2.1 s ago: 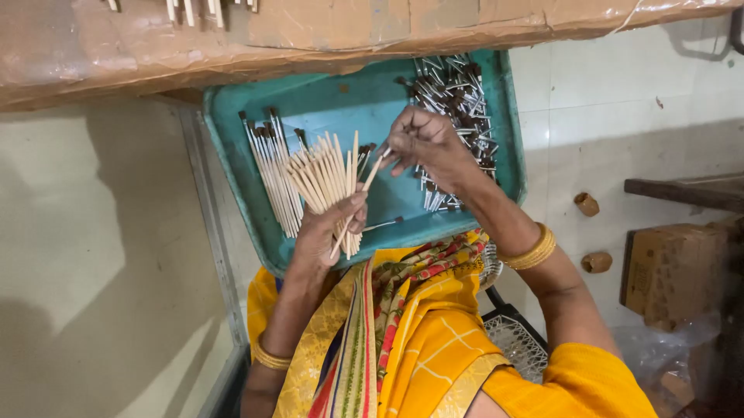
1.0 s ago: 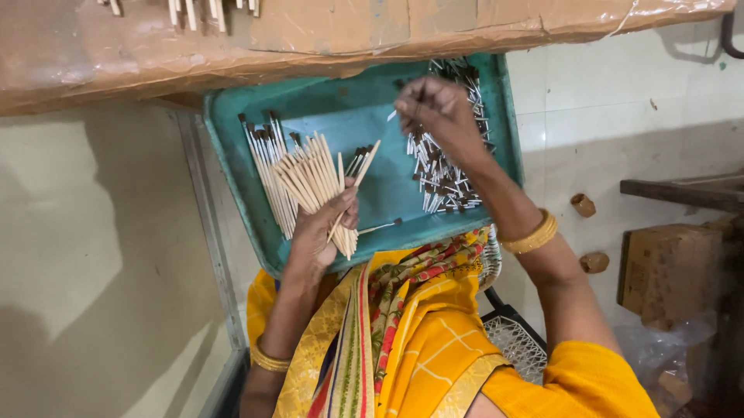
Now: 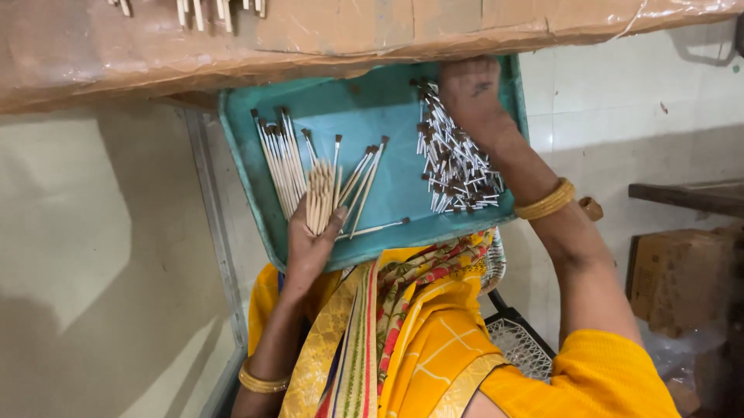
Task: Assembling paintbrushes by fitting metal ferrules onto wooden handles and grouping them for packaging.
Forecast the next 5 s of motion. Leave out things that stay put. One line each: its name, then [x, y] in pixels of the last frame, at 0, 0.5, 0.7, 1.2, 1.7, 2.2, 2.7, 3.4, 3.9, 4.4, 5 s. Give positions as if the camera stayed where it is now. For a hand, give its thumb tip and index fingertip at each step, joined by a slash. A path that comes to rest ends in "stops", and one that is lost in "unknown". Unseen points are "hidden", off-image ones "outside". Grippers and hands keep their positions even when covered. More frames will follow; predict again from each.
bundle of wooden handles: [320, 197] [332, 191] [335, 192] [322, 203] [324, 197] [334, 189] [337, 192] [324, 201] [308, 196] [318, 199] [333, 213]
wooden paintbrush: hidden hidden hidden hidden hidden hidden hidden hidden hidden [364, 183] [362, 163]
left hand: [342, 210]/[332, 192] [363, 204]/[368, 189] [373, 200]/[366, 188] [347, 211]/[342, 205] [359, 204]/[357, 189] [367, 199]/[369, 181] [369, 202]/[374, 193] [342, 203]/[336, 189] [340, 200]/[336, 184] [352, 200]/[356, 191] [338, 221]/[336, 201]
right hand: [452, 78]/[451, 79] [403, 136]/[406, 140] [395, 144]/[399, 146] [441, 102]/[446, 100] [417, 105]/[417, 103] [413, 128]/[411, 130] [420, 135]/[420, 136] [409, 104]/[414, 92] [424, 89]/[422, 82] [404, 127]/[404, 130] [406, 117]/[407, 110]

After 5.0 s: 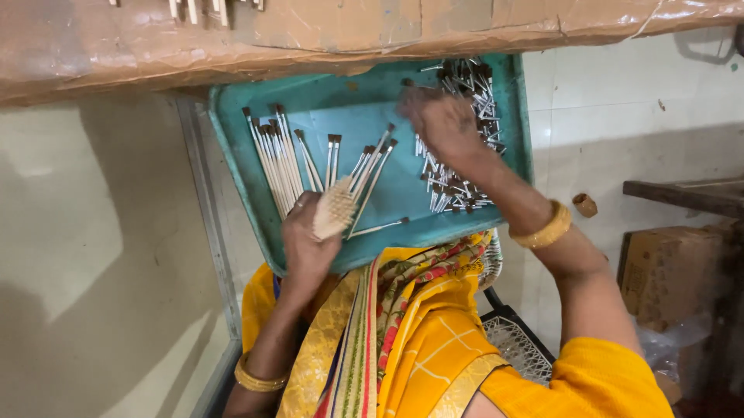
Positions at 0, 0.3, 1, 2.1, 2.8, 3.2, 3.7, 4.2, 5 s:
bundle of wooden handles: [334, 209] [308, 197] [321, 195] [313, 190] [317, 201] [306, 190] [330, 187] [346, 206] [305, 185]
left hand: [338, 217]/[337, 197] [335, 208]/[322, 187] [357, 204]/[358, 192] [346, 195]/[349, 183] [337, 206]/[332, 197] [341, 197]/[337, 192] [361, 197]/[364, 186] [351, 210]/[352, 200] [336, 190]/[332, 185]
right hand: [410, 113]/[411, 107] [426, 94]/[420, 76] [398, 135]/[399, 139] [393, 128]/[389, 130] [423, 109]/[423, 96] [406, 92]/[403, 91] [399, 138]/[403, 139] [459, 85]/[455, 58] [414, 81]/[415, 68]

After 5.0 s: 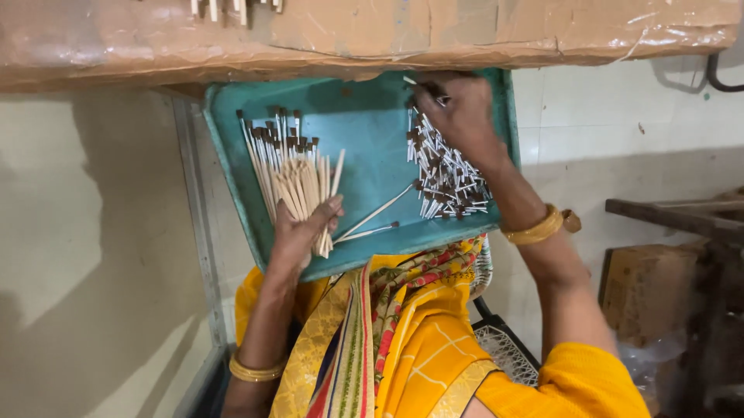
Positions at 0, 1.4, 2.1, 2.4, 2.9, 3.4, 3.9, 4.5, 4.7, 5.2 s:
bundle of wooden handles: [305, 195] [299, 200] [328, 192] [358, 208] [309, 195] [332, 189] [314, 196] [318, 193] [325, 191] [359, 213]
wooden paintbrush: [337, 178] [363, 173] hidden hidden hidden hidden hidden hidden hidden hidden
wooden paintbrush: hidden hidden [369, 192] [374, 175] hidden hidden hidden hidden hidden hidden
wooden paintbrush: hidden hidden hidden hidden [349, 187] [375, 189] [368, 192] hidden hidden hidden
wooden paintbrush: hidden hidden hidden hidden hidden hidden hidden [351, 185] [363, 183] [373, 180]
left hand: [336, 201]/[331, 196] [330, 204]/[331, 191] [362, 201]/[363, 197] [351, 210]/[343, 198] [350, 201]/[343, 183] [364, 200]/[370, 189] [338, 209]/[338, 199] [349, 198]/[348, 184] [352, 199]/[358, 184] [361, 211]/[361, 198]
right hand: [415, 96]/[416, 84] [411, 90]/[411, 74] [389, 153]/[391, 155] [389, 151]/[388, 154] [412, 97]/[415, 82] [398, 149]/[401, 149] [453, 90]/[452, 70] [420, 104]/[415, 99] [397, 128]/[394, 125] [386, 154]/[391, 155]

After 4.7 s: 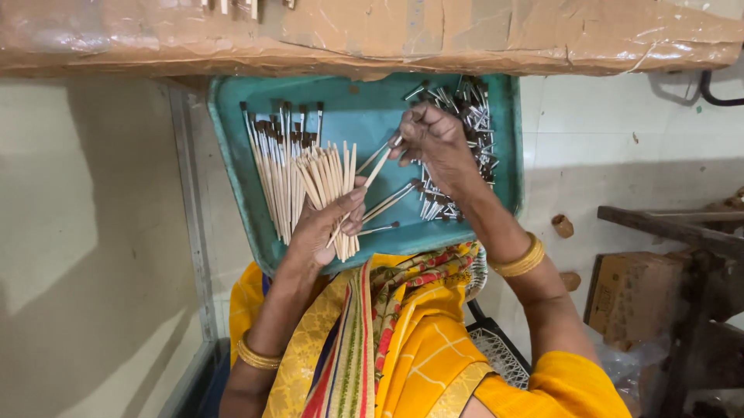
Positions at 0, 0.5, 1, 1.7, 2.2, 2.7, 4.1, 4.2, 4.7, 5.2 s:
bundle of wooden handles: [330, 188] [363, 211] [300, 200] [344, 201] [355, 193] [319, 189] [330, 189] [329, 186] [336, 182] [347, 209]
wooden paintbrush: hidden hidden [321, 196] [374, 179] hidden hidden hidden hidden hidden hidden
wooden paintbrush: hidden hidden hidden hidden hidden hidden [358, 182] [367, 184] [382, 182] [364, 178]
left hand: [358, 196]/[363, 181] [365, 209]/[366, 196] [325, 203]/[326, 197] [360, 212]/[361, 190] [344, 209]/[344, 186] [354, 201]/[355, 185] [356, 198]/[360, 196] [363, 197]/[366, 180] [367, 195]/[374, 184] [341, 212]/[343, 198]
right hand: [405, 127]/[401, 124] [393, 153]/[397, 153] [412, 92]/[408, 72] [388, 150]/[390, 152] [446, 83]/[438, 65] [399, 133]/[399, 138] [441, 91]/[435, 78] [429, 96]/[435, 86] [416, 136]/[414, 136] [423, 132]/[422, 129]

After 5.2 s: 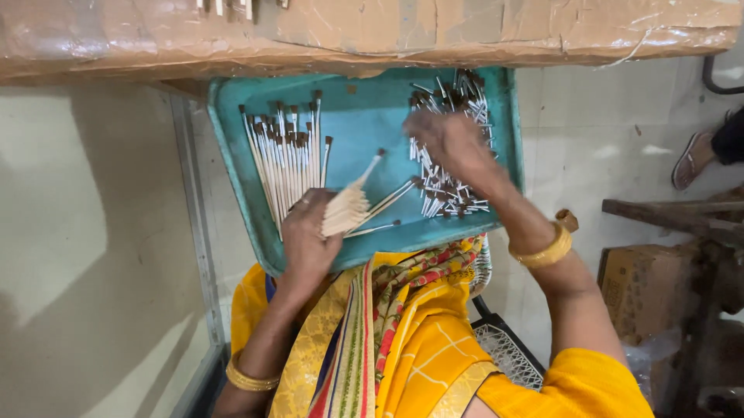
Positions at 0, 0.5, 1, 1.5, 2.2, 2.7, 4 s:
bundle of wooden handles: [344, 211] [304, 194] [329, 184] [328, 185] [307, 197] [332, 189] [365, 196]
wooden paintbrush: [360, 180] [340, 173] stops
wooden paintbrush: hidden hidden hidden hidden hidden [360, 186] [373, 169]
left hand: [339, 214]/[340, 201] [335, 199]/[335, 180] [360, 190]/[367, 179] [365, 196]/[367, 186] [330, 204]/[332, 194] [360, 199]/[367, 187] [348, 214]/[354, 191]
right hand: [418, 132]/[417, 129] [443, 78]/[449, 61] [411, 123]/[412, 124] [403, 139]/[407, 142] [419, 86]/[417, 76] [395, 139]/[392, 141] [438, 87]/[434, 62]

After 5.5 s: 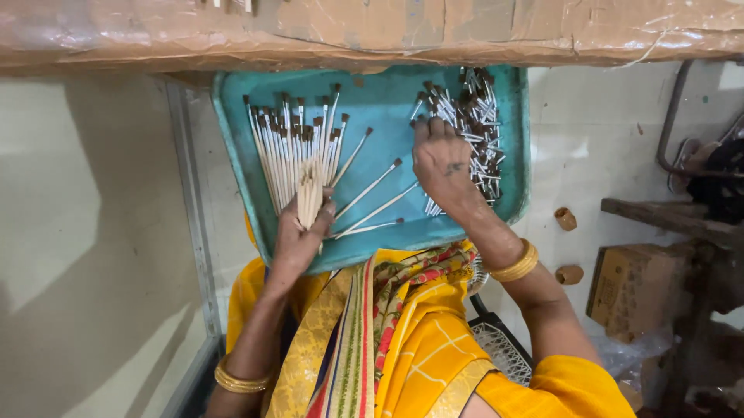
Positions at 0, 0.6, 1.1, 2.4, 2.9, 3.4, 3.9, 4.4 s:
bundle of wooden handles: [309, 195] [317, 184] [320, 183] [273, 189] [274, 192] [275, 192] [295, 195] [332, 188]
left hand: [331, 208]/[332, 195] [352, 193]/[356, 179] [358, 195]/[364, 182] [302, 183]/[305, 174] [305, 187]/[307, 177] [308, 192]/[309, 180] [327, 200]/[330, 182] [349, 201]/[354, 192]
right hand: [421, 145]/[420, 131] [408, 124]/[409, 120] [403, 141]/[406, 144] [370, 279]/[355, 231] [390, 393]/[380, 344] outside/[420, 401] unknown

